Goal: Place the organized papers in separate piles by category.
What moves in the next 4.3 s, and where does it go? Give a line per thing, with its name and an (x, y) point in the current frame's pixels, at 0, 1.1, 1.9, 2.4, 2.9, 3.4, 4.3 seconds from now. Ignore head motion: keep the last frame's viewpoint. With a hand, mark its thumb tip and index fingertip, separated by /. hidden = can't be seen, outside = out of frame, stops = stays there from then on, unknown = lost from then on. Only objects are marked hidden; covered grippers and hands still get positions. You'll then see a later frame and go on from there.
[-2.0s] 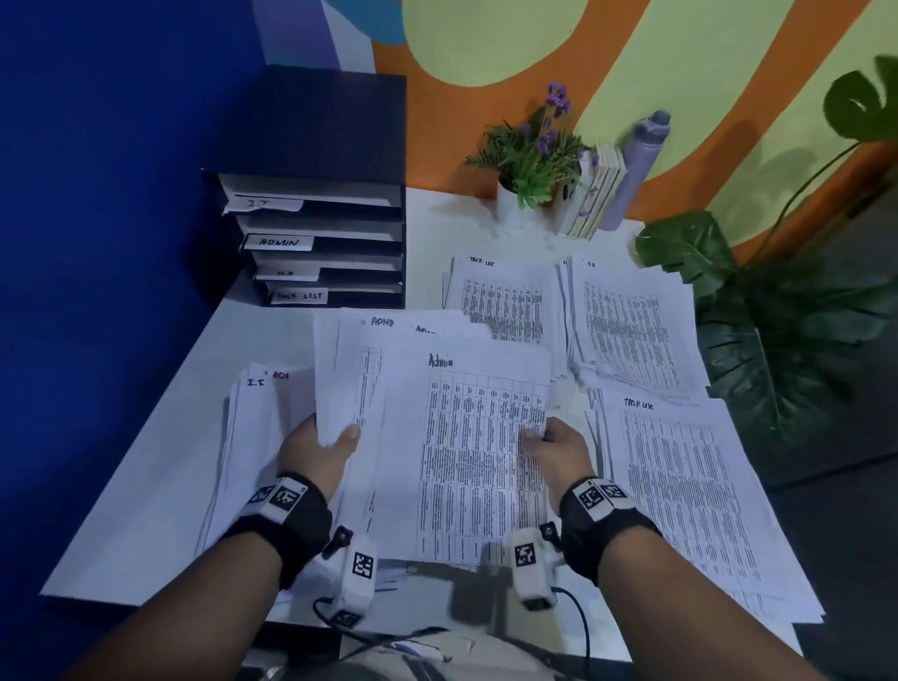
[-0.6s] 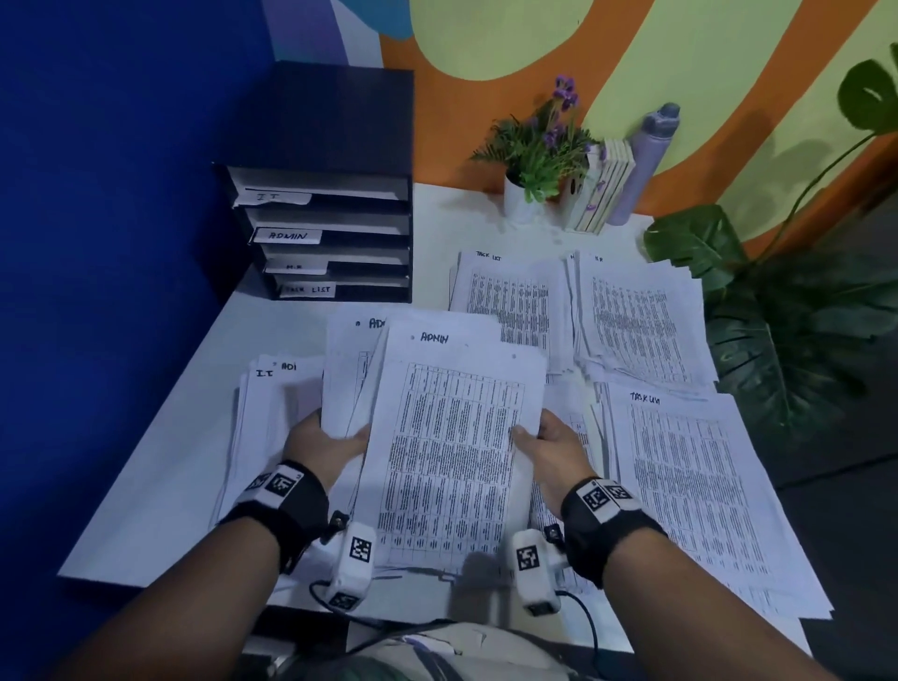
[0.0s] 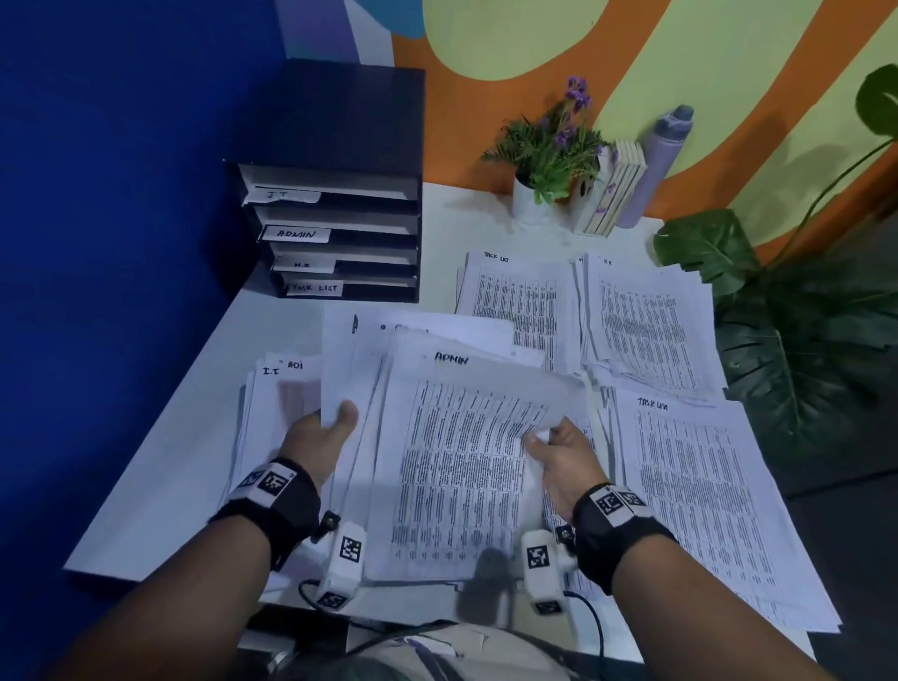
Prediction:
bunch of printed Admin sheets: (452, 456) (458, 468) (544, 488) (540, 460) (540, 460) hidden hidden
printed sheet marked ADMIN: hidden hidden (378, 449) (366, 462) (365, 479) (504, 456) (533, 465)
faintly printed sheet marked I.T.: (269, 421) (269, 421) (269, 421) (269, 421) (269, 421) (342, 433) (449, 398)
left hand: (353, 394)/(351, 406) (363, 413)/(367, 404) (370, 475)/(339, 408) (344, 506)/(313, 430) (286, 480)/(244, 421) (265, 425)/(260, 391) (406, 420)/(386, 372)
right hand: (521, 444)/(524, 431) (523, 441)/(523, 414) (534, 473)/(533, 423) (442, 414)/(442, 422) (419, 461)/(442, 461) (559, 459)/(567, 419) (532, 435)/(514, 418)

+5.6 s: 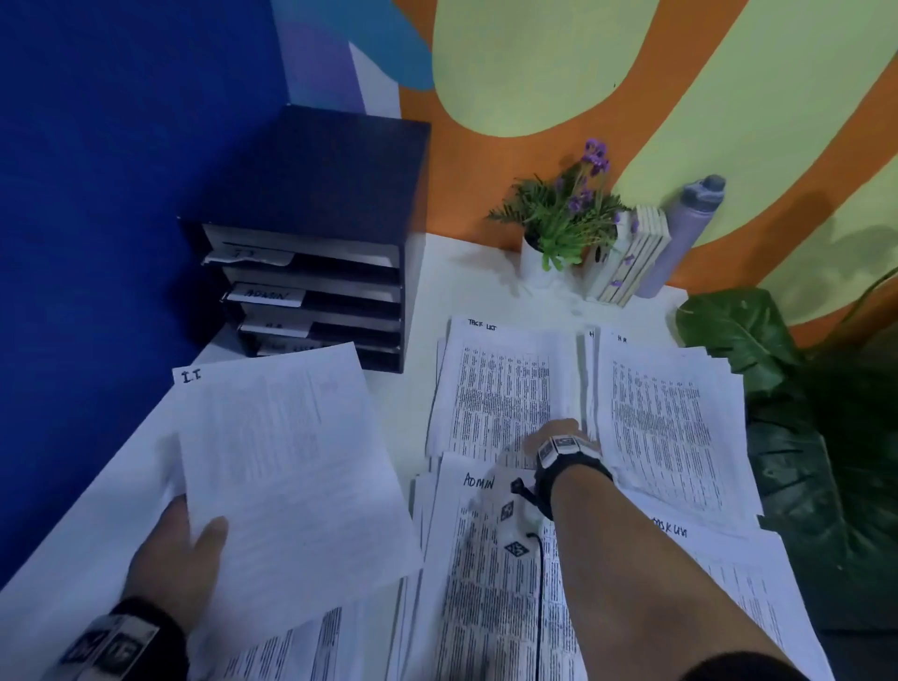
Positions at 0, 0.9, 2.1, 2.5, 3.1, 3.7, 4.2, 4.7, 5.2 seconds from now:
faintly printed sheet marked I.T.: (288, 491) (500, 410) (513, 398) stops
bunch of Task List sheets: (505, 393) (696, 562) (734, 653) stops
printed sheet marked ADMIN: (288, 649) (288, 649) (288, 649) outside (223, 655) (364, 588) (461, 645) (514, 601) (514, 601)
bunch of printed H.R. sheets: hidden hidden hidden hidden (241, 519) (241, 519) (322, 591) (327, 574) (344, 580)
left hand: (218, 525)/(205, 505) (439, 416)/(451, 407) (309, 557)/(281, 486) (278, 653)/(265, 571) (218, 578)/(203, 519) (230, 591)/(228, 514) (243, 591)/(227, 503) (222, 557)/(195, 490) (235, 562)/(225, 498)
right hand: (538, 448)/(553, 449) (791, 631)/(783, 625) (461, 557)/(450, 544) (336, 596)/(370, 601) (404, 579)/(410, 562) (500, 549)/(489, 542) (486, 534)/(501, 502) (417, 559)/(427, 551) (438, 579)/(437, 563)

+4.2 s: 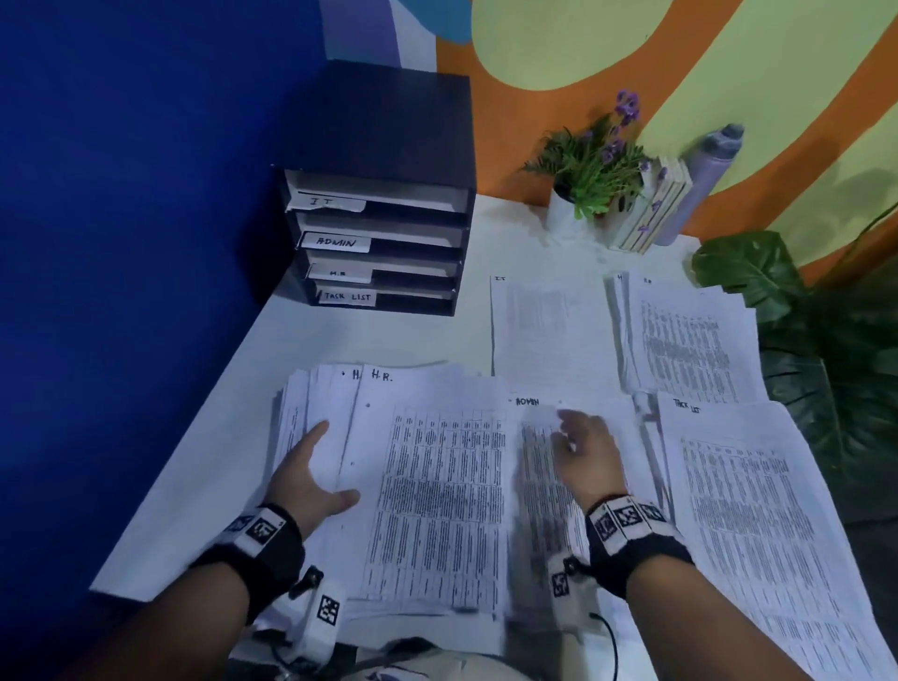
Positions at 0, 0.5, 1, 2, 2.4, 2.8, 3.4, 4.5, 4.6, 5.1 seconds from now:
printed sheet marked ADMIN: (568, 498) (611, 474) stops
bunch of printed H.R. sheets: (421, 489) (428, 473) (443, 476) (440, 492) (451, 480) (464, 479) (523, 358) (695, 348) stops
bunch of mostly blank I.T. sheets: hidden hidden hidden hidden (381, 490) (381, 490) (381, 490) (381, 490) (381, 490) (437, 489)
left hand: (356, 491)/(328, 423) (338, 462)/(306, 409) (346, 468)/(333, 415) (345, 463)/(335, 443) (343, 437)/(344, 428) (361, 419)/(368, 415) (441, 377)/(398, 323) (368, 494)/(320, 448) (365, 505)/(322, 455) (342, 476)/(311, 440)
right hand: (555, 437)/(563, 413) (495, 462)/(505, 454) (515, 477)/(517, 461) (510, 471)/(518, 464) (525, 465)/(508, 454) (524, 459)/(515, 440) (614, 401)/(611, 389) (539, 424)/(528, 423) (495, 451)/(486, 445) (487, 463)/(490, 459)

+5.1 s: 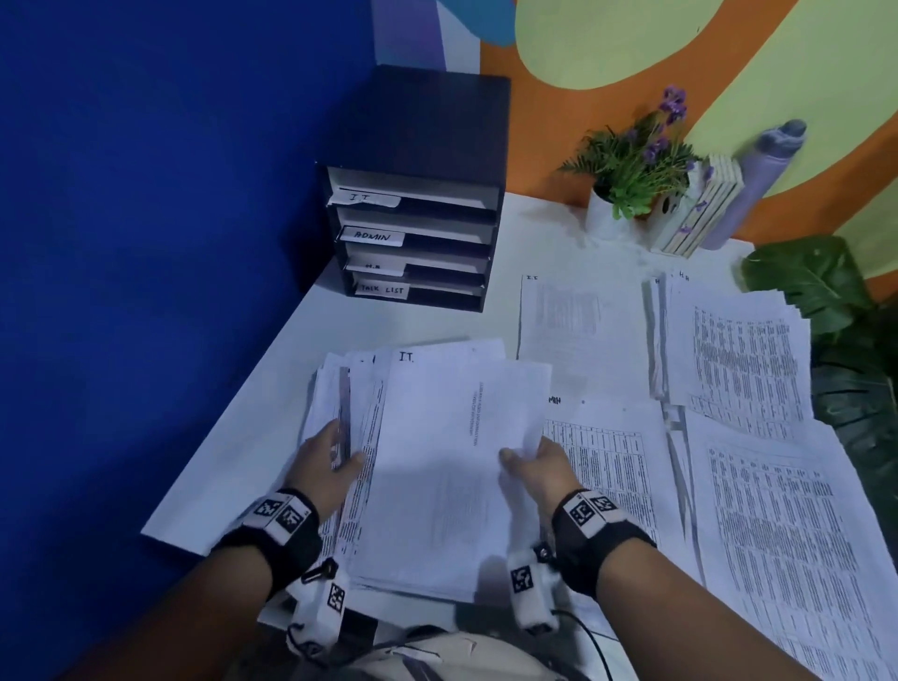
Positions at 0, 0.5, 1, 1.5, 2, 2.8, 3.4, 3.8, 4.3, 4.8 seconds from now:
bunch of mostly blank I.T. sheets: (452, 475) (458, 472) (463, 453) (446, 393) (597, 338) (589, 337) stops
printed sheet marked ADMIN: (365, 449) (353, 432) (357, 409) (373, 332) (443, 400) (494, 421) (559, 511) (576, 494) stops
bunch of printed Admin sheets: hidden hidden hidden hidden hidden (360, 428) (360, 428) (423, 493) (429, 481) (441, 472)
left hand: (363, 453)/(338, 418) (363, 448)/(355, 433) (361, 431)/(349, 395) (380, 399)/(365, 376) (368, 431)/(363, 385) (423, 443)/(419, 380) (408, 524)/(387, 439) (378, 469)/(358, 414) (364, 461)/(367, 435) (367, 443)/(363, 422)
right hand: (502, 455)/(506, 451) (520, 449)/(515, 447) (520, 425)/(517, 421) (504, 402)/(513, 400) (664, 378)/(653, 351) (547, 421)/(551, 367) (561, 457)/(575, 432) (488, 462)/(487, 453) (504, 445)/(514, 436) (534, 466)/(538, 448)

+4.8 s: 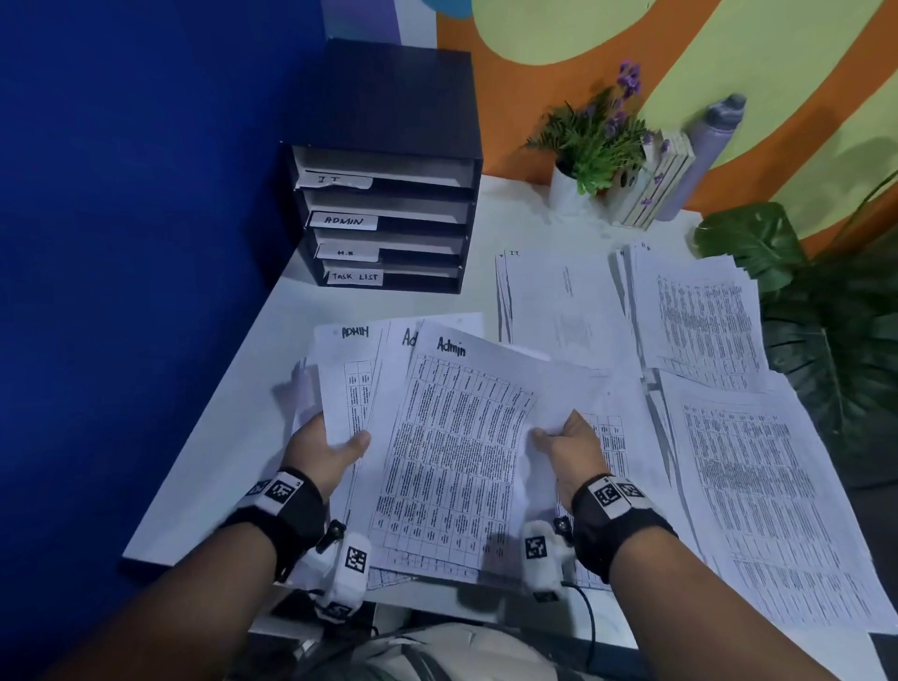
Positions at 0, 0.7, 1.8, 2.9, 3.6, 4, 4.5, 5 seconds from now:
bunch of printed Admin sheets: (449, 452) (444, 453) (604, 445) (604, 445) hidden hidden hidden hidden
bunch of printed Admin sheets: hidden (333, 396) (432, 459) (438, 447) (572, 472) (593, 450) stops
bunch of printed Admin sheets: hidden hidden hidden hidden (389, 466) (420, 475) (435, 457) (439, 462)
left hand: (365, 432)/(358, 412) (369, 441)/(387, 423) (364, 451)/(342, 410) (351, 420)/(349, 423) (374, 486)/(355, 424) (350, 461)/(342, 417) (359, 430)/(343, 463) (356, 446)/(349, 430)
right hand: (530, 438)/(533, 420) (513, 426)/(528, 379) (493, 440)/(502, 423) (514, 426)/(520, 409) (573, 429)/(596, 387) (489, 452)/(489, 449) (507, 451)/(498, 430) (508, 434)/(510, 423)

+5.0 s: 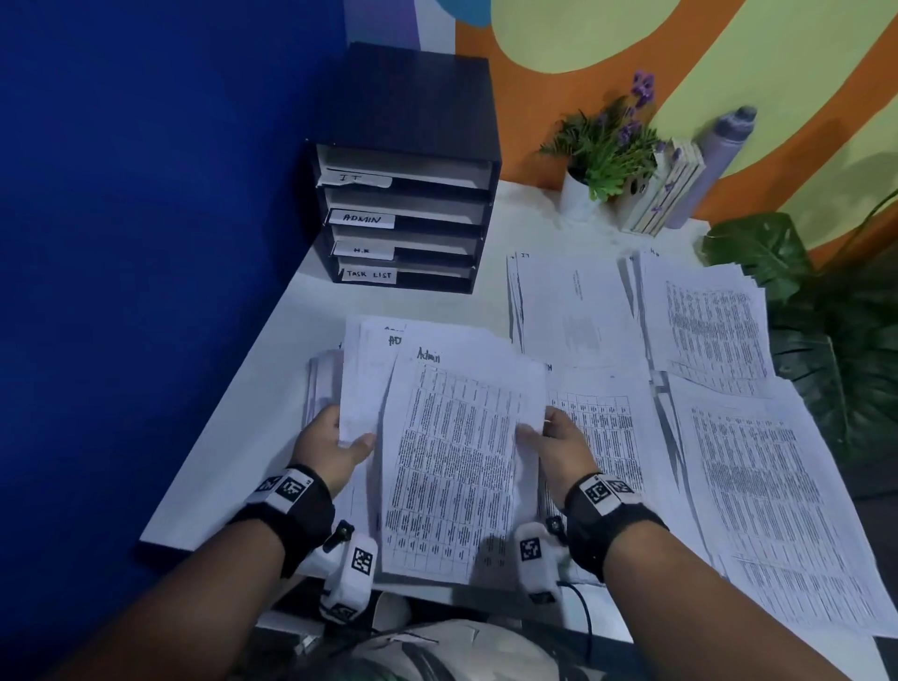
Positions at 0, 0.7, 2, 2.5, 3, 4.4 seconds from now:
bunch of printed Admin sheets: (452, 456) (459, 462) (608, 442) stops
bunch of printed Admin sheets: hidden hidden (440, 469) (446, 475) (447, 458) (459, 472)
bunch of printed I.T. sheets: hidden hidden (340, 392) (348, 412) (343, 404) (336, 410)
left hand: (371, 438)/(365, 422) (370, 434)/(364, 410) (392, 467)/(377, 415) (344, 454)/(328, 411) (361, 438)/(343, 420) (353, 433)/(337, 426)
right hand: (520, 430)/(522, 420) (530, 432)/(529, 415) (490, 432)/(502, 438) (515, 452)/(519, 448) (516, 448)/(508, 430) (523, 439)/(519, 425)

